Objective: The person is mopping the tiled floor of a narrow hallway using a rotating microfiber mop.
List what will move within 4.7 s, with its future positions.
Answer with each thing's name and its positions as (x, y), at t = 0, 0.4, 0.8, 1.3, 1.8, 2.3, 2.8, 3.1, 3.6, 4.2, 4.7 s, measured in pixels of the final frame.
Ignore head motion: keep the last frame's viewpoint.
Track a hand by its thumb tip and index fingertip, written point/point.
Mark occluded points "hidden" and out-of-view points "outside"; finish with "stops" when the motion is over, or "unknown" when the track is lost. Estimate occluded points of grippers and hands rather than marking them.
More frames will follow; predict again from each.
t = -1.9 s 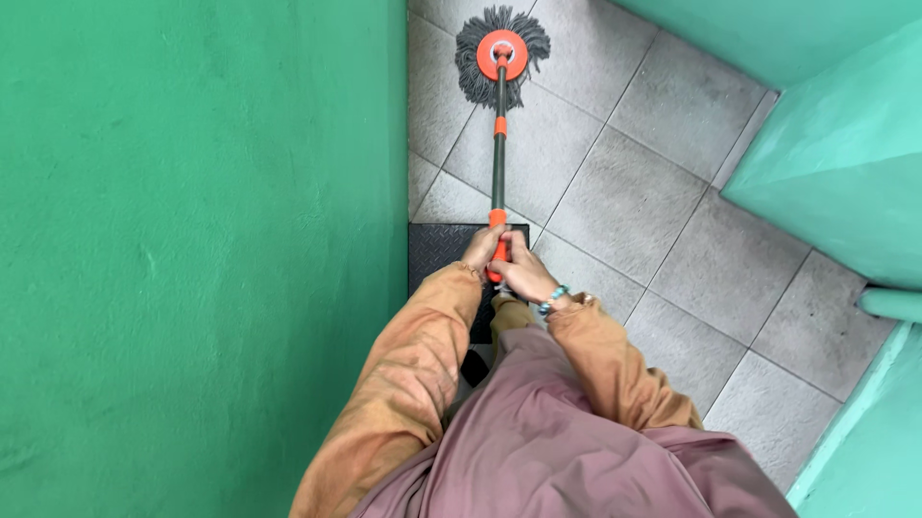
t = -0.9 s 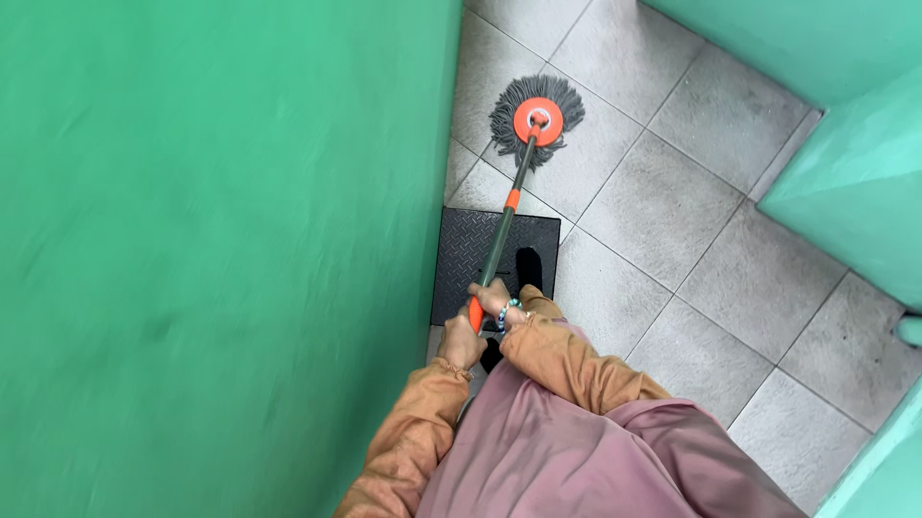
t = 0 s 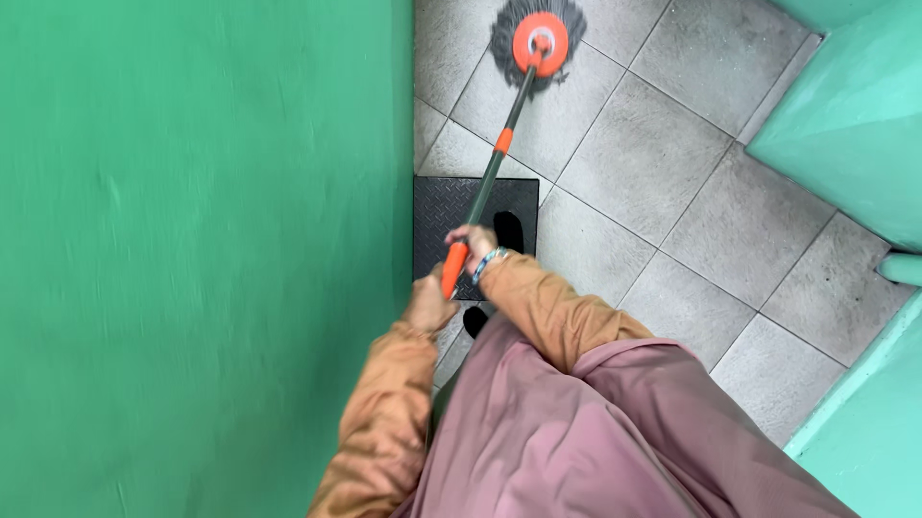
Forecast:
orange and gray spin mop: (504, 141) (507, 252) (533, 197) (625, 83) (558, 178) (548, 262) (579, 178) (634, 91) (637, 89) (606, 243) (521, 242)
left hand: (450, 303)/(448, 265) (426, 419)/(431, 392) (450, 342)/(459, 316) (582, 227)/(574, 197) (466, 325)/(472, 289) (474, 418)/(473, 384) (506, 317)/(501, 291) (580, 235)/(569, 205) (571, 230)/(562, 194) (503, 344)/(503, 320) (519, 394)/(500, 367)
right hand: (456, 229)/(455, 231) (445, 323)/(443, 327) (468, 262)/(469, 266) (582, 152)/(579, 166) (498, 240)/(497, 249) (493, 310)/(494, 312) (510, 243)/(513, 248) (576, 170)/(578, 177) (573, 166)/(576, 168) (529, 271)/(528, 275) (492, 302)/(494, 311)

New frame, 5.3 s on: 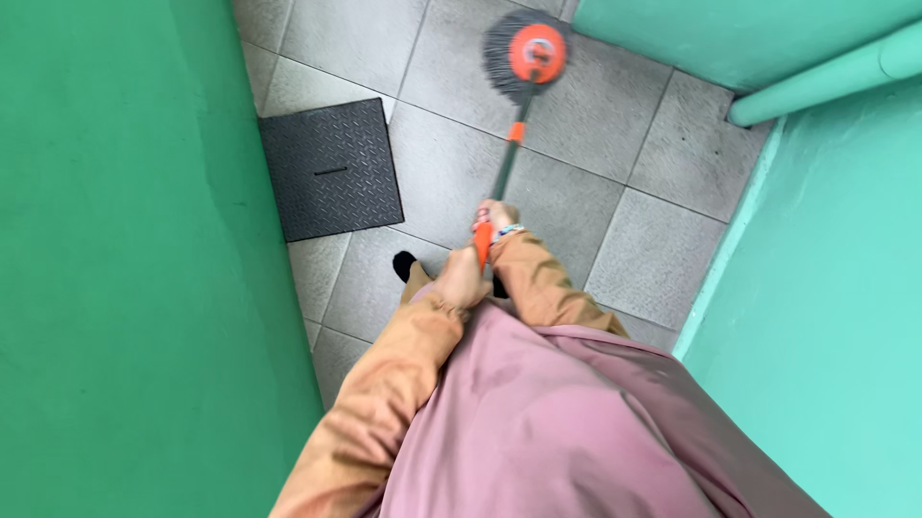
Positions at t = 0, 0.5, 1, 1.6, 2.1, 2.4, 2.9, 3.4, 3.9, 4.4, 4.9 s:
orange and gray spin mop: (516, 132) (631, 178) (502, 159) (602, 184) (708, 312) (709, 316) (713, 297) (663, 248) (669, 222) (658, 278) (668, 273)
left hand: (482, 278)/(477, 257) (554, 284)/(551, 259) (493, 313)/(472, 283) (529, 322)/(530, 285) (608, 410)/(601, 397) (607, 411)/(600, 402) (603, 385)/(594, 360) (612, 394)/(604, 378) (619, 356)/(601, 332) (622, 433)/(619, 411) (647, 447)/(641, 428)
right hand: (483, 202)/(484, 207) (566, 225)/(567, 226) (472, 235)/(473, 239) (541, 238)/(541, 243) (626, 338)/(624, 341) (621, 345)/(620, 348) (619, 304)/(623, 309) (619, 295)/(621, 298) (624, 296)/(614, 300) (622, 377)/(623, 368) (642, 386)/(644, 376)

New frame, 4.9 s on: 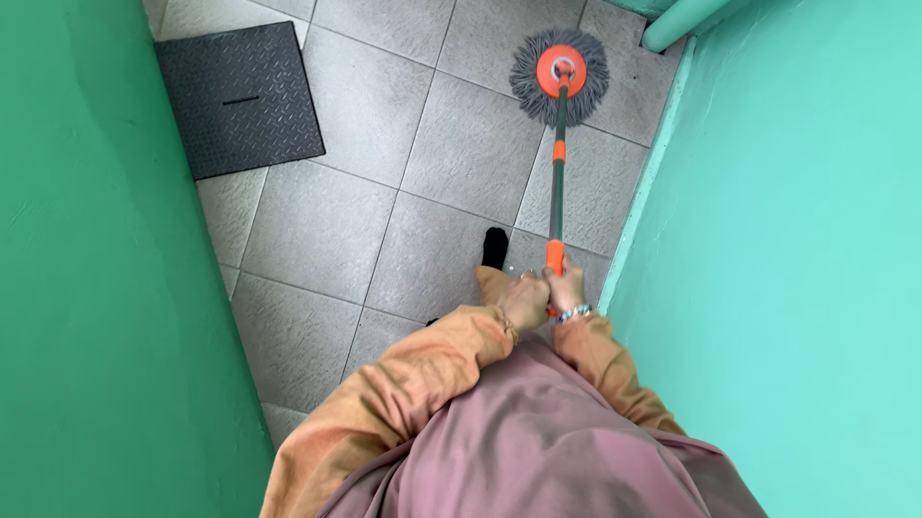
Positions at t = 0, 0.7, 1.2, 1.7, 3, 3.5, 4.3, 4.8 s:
orange and gray spin mop: (559, 151) (569, 117) (545, 162) (547, 135) (498, 108) (498, 136) (579, 271) (583, 304)
left hand: (545, 312)/(540, 298) (577, 203)/(578, 212) (562, 247)/(561, 257) (558, 220)/(559, 226) (519, 191)/(518, 199) (527, 243)/(495, 223) (571, 357)/(551, 328) (569, 396)/(552, 367)
right hand: (545, 268)/(547, 260) (558, 237)/(567, 212) (555, 310)/(571, 277) (550, 277)/(562, 245) (523, 249)/(520, 212) (509, 287)/(525, 253) (563, 439)/(586, 397) (546, 471)/(574, 433)

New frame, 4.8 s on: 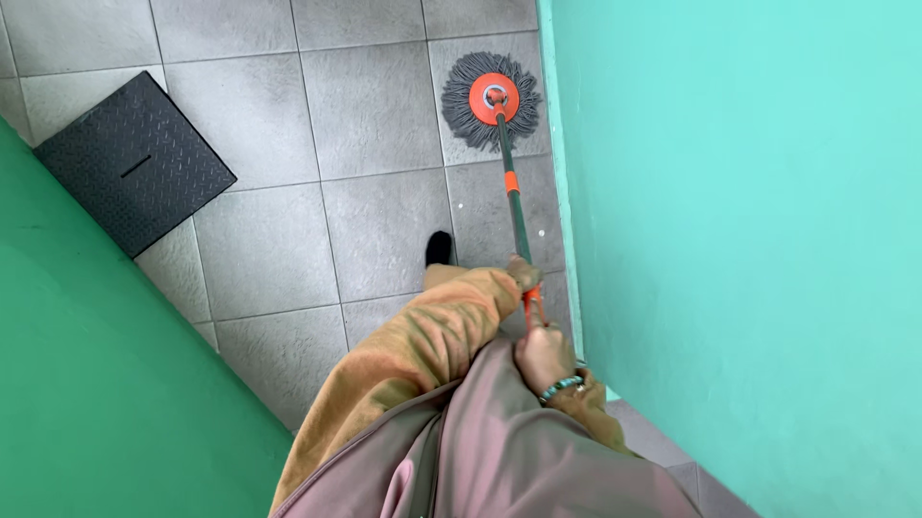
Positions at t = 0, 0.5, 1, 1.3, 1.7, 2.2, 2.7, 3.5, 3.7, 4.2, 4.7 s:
orange and gray spin mop: (511, 181) (508, 86) (516, 101) (536, 164) (538, 232) (536, 174) (533, 94) (521, 182) (515, 204) (492, 162) (471, 56)
left hand: (535, 274)/(514, 257) (521, 188)/(507, 182) (555, 181)/(523, 190) (567, 257)/(546, 252) (574, 321)/(559, 317) (568, 264)/(548, 268) (564, 189)/(566, 192) (566, 274)/(564, 282) (562, 290)/(561, 297) (531, 261)/(534, 266) (505, 170)/(509, 172)
right hand: (526, 337)/(540, 295) (515, 232)/(523, 193) (550, 245)/(548, 208) (583, 323)/(580, 276) (588, 404)/(582, 360) (581, 329)/(575, 285) (577, 232)/(570, 194) (580, 347)/(572, 304) (578, 383)/(570, 332) (537, 319)/(534, 308) (508, 205)/(509, 207)

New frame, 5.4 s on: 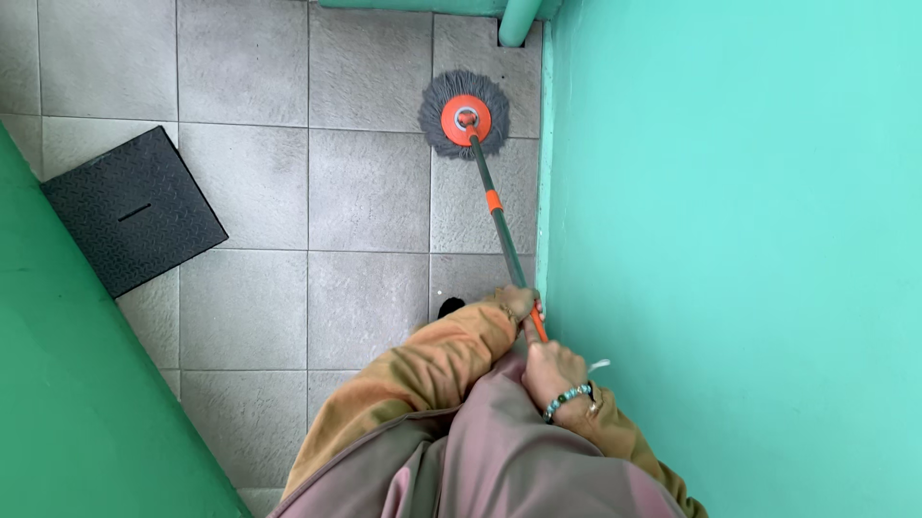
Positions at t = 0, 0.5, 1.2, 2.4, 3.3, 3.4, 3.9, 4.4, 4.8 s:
orange and gray spin mop: (493, 200) (472, 136) (491, 171) (457, 288) (440, 125) (439, 124) (442, 189) (457, 319) (454, 304)
left hand: (533, 295)/(536, 305) (507, 225)/(507, 229) (516, 269)/(518, 277) (505, 387)/(509, 393) (473, 213)/(471, 222) (475, 207)/(474, 216) (478, 279)/(480, 283) (504, 413)/(504, 423) (489, 404)/(487, 413)
right hand: (537, 364)/(530, 317) (498, 266)/(499, 230) (507, 321)/(509, 281) (499, 475)/(498, 423) (450, 262)/(454, 264) (450, 255)/(457, 257) (465, 341)/(465, 332) (493, 515)/(492, 457) (463, 506)/(473, 447)

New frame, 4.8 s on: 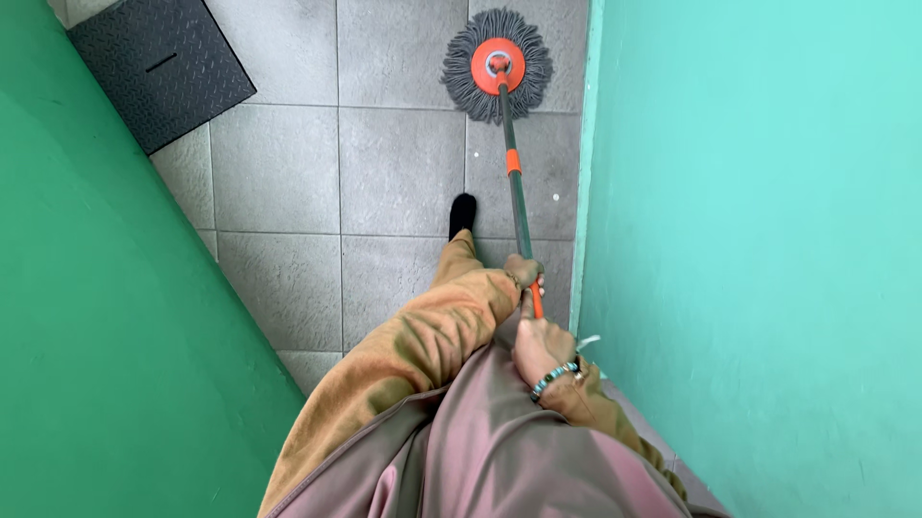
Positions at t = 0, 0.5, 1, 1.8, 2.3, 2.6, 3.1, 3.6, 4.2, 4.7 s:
orange and gray spin mop: (513, 161) (489, 58) (524, 115) (559, 220) (547, 103) (537, 60) (537, 116) (545, 246) (546, 185) (539, 113)
left hand: (541, 268)/(540, 275) (523, 157)/(521, 167) (564, 219)/(566, 229) (587, 310)/(591, 318) (561, 209)/(565, 213) (560, 159)/(561, 162) (572, 212)/(572, 217) (591, 335)/(591, 344) (580, 281)/(581, 289) (575, 203)/(576, 208)
right hand: (526, 343)/(535, 293) (502, 214)/(503, 209) (560, 285)/(560, 236) (584, 392)/(587, 348) (555, 260)/(555, 257) (557, 203)/(559, 200) (568, 271)/(567, 245) (596, 436)/(592, 370) (587, 356)/(584, 306) (577, 265)/(576, 248)

